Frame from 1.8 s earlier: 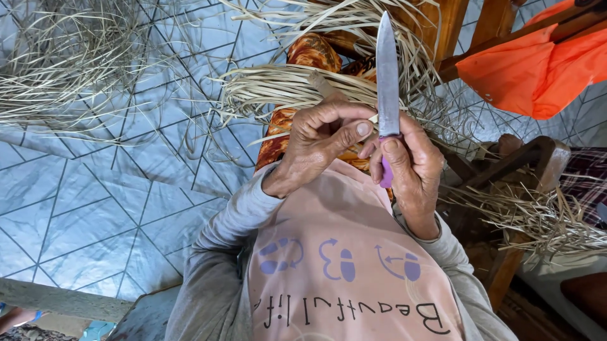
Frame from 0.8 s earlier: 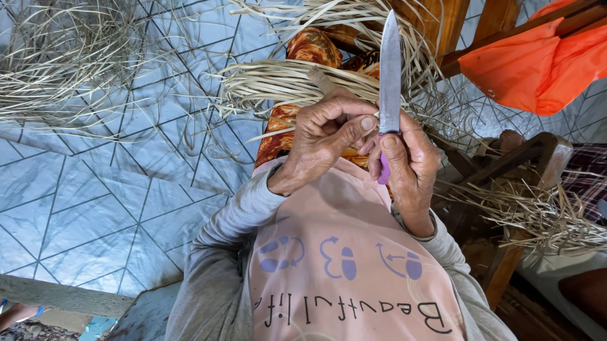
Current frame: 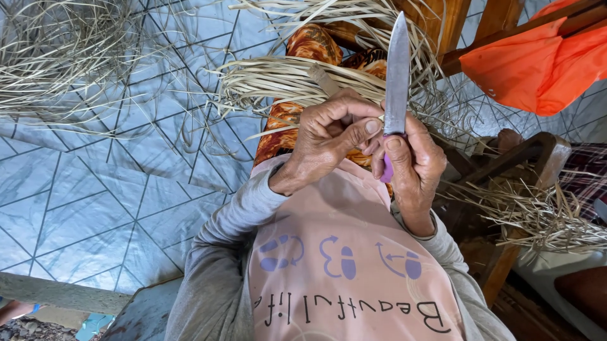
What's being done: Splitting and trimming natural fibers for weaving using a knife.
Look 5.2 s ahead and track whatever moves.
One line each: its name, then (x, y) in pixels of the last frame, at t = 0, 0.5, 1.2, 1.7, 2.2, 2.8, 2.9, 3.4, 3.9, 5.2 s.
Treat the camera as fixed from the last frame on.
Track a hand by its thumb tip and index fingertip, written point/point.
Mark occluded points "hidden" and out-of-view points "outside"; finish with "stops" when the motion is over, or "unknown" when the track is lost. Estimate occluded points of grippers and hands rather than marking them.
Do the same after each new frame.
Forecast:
knife with purple handle: (396, 98) (391, 97) (390, 104) (364, 97) (374, 103) (378, 103) (381, 102) (380, 103) (386, 112) (405, 97)
thin pale fiber strip: (381, 117) (378, 115) (377, 118) (371, 116) (371, 120) (373, 124) (375, 125) stops
left hand: (378, 124)/(385, 111) (374, 121)/(381, 111) (376, 121)/(380, 113) (368, 115)/(371, 110) (366, 121)/(369, 112) (369, 126)/(372, 117) (370, 126)/(373, 118) (371, 128)/(374, 119) (373, 130)/(373, 120) (372, 126)/(369, 134)
right hand: (391, 138)/(385, 106) (386, 136)/(383, 104) (381, 138)/(383, 107) (374, 136)/(386, 102) (380, 143)/(382, 106) (382, 141)/(380, 108) (383, 142)/(381, 109) (380, 141)/(379, 109) (383, 139)/(387, 115) (380, 125)/(380, 129)

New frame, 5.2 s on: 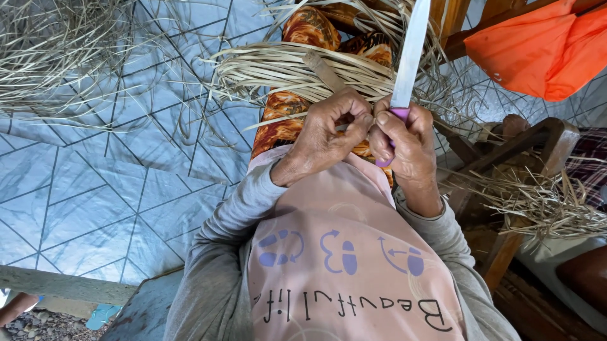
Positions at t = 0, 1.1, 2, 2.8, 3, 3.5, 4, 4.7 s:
knife with purple handle: (404, 83) (413, 83) (417, 79) (434, 80) (448, 74) (477, 64) (491, 70) (388, 114)
thin pale fiber strip: (374, 117) (367, 118) (367, 114) (367, 114) (369, 113) (364, 108) (341, 97) (335, 134)
left hand: (368, 116)/(366, 124) (361, 128)/(360, 132) (357, 125)/(360, 129) (351, 130)/(345, 140) (340, 136)/(336, 142) (305, 139)/(306, 142) (238, 118)/(235, 125) (299, 104)/(320, 109)
right hand: (377, 114)/(377, 118) (379, 109)/(375, 108) (376, 100)/(370, 98) (397, 97)/(387, 96) (410, 93)/(399, 90) (439, 79)/(432, 78) (466, 72)/(460, 72) (348, 131)/(343, 136)

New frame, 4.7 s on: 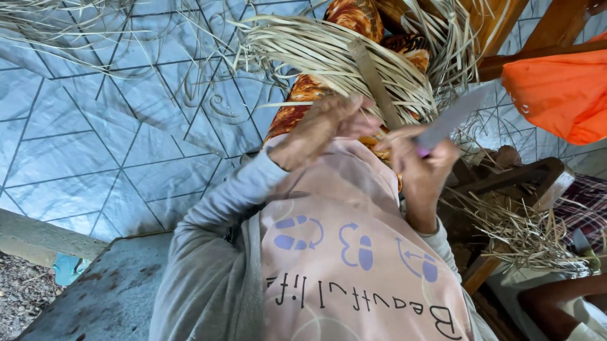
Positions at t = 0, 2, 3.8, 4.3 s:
knife with purple handle: (446, 125) (591, 270) (352, 155) (352, 155)
flat bamboo stick: (377, 92) (377, 92) (465, 47) (503, 8)
thin pale fiber strip: (381, 133) (386, 149) hidden hidden
left hand: (352, 94)/(367, 103) (184, 58)/(188, 64) outside outside
right hand: (398, 133)/(391, 137) outside (441, 38)/(423, 37) outside

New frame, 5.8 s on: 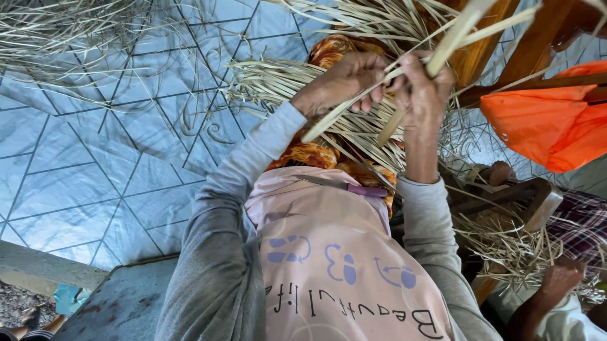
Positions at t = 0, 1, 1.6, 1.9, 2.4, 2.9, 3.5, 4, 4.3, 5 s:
flat bamboo stick: (434, 64) (426, 104) (472, 120) (438, 134) (405, 77) (433, 69) (397, 121) (395, 43) (429, 52) (355, 64)
long pale leaf strip: (387, 78) (398, 107) (433, 113) (416, 101) (394, 103) (339, 124) (351, 102) (363, 78) (304, 69) (313, 83)
left hand: (381, 77)/(384, 85) (375, 112)/(384, 110) (363, 75)/(371, 63) (367, 108)/(370, 119) (382, 126)/(385, 142) (248, 196)/(277, 182) (366, 99)/(350, 123) (344, 106)/(335, 125) (191, 102)/(197, 109) (334, 113)/(326, 125)
right hand: (410, 54)/(407, 57) (413, 104)/(401, 110) (457, 113)/(442, 112) (439, 119)/(415, 122) (400, 67)/(396, 91) (446, 37)/(443, 56) (376, 106)/(365, 86) (415, 28)/(433, 33) (454, 26)/(456, 24) (338, 63)/(357, 97)

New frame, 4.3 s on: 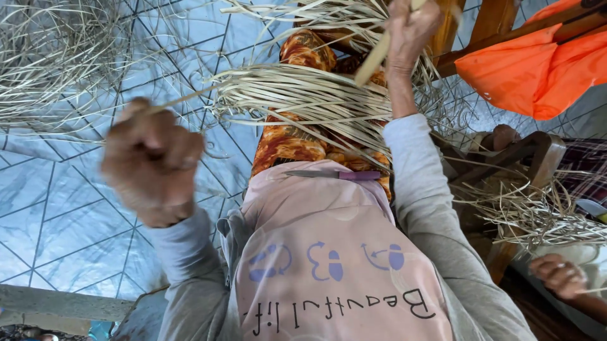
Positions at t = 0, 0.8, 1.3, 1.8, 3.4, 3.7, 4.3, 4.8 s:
flat bamboo stick: (394, 30) (311, 56) (332, 37) (333, 39) (410, 18) (384, 31) (306, 72) (357, 28)
long pale leaf strip: (256, 68) (266, 79) (273, 86) hidden (185, 73) hidden hidden hidden
left hand: (139, 116)/(142, 120) (291, 104)/(285, 117) (205, 138)/(231, 141) (143, 46)/(156, 32) unknown
right hand: outside (279, 55)/(309, 84) outside/(319, 12) (307, 10)/(318, 25) outside outside (285, 56)/(302, 53) outside

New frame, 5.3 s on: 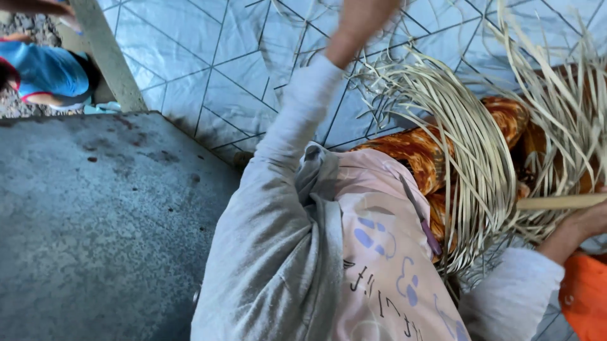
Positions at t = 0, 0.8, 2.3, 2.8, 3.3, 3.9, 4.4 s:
flat bamboo stick: (593, 200) (567, 173) outside outside outside outside outside
long pale leaf strip: hidden (494, 166) (450, 58) (482, 64) (528, 72) (603, 86) outside
left hand: outside (526, 165)/(515, 182) unknown
right hand: outside/(601, 185) (559, 151)/(575, 163) outside outside outside outside outside

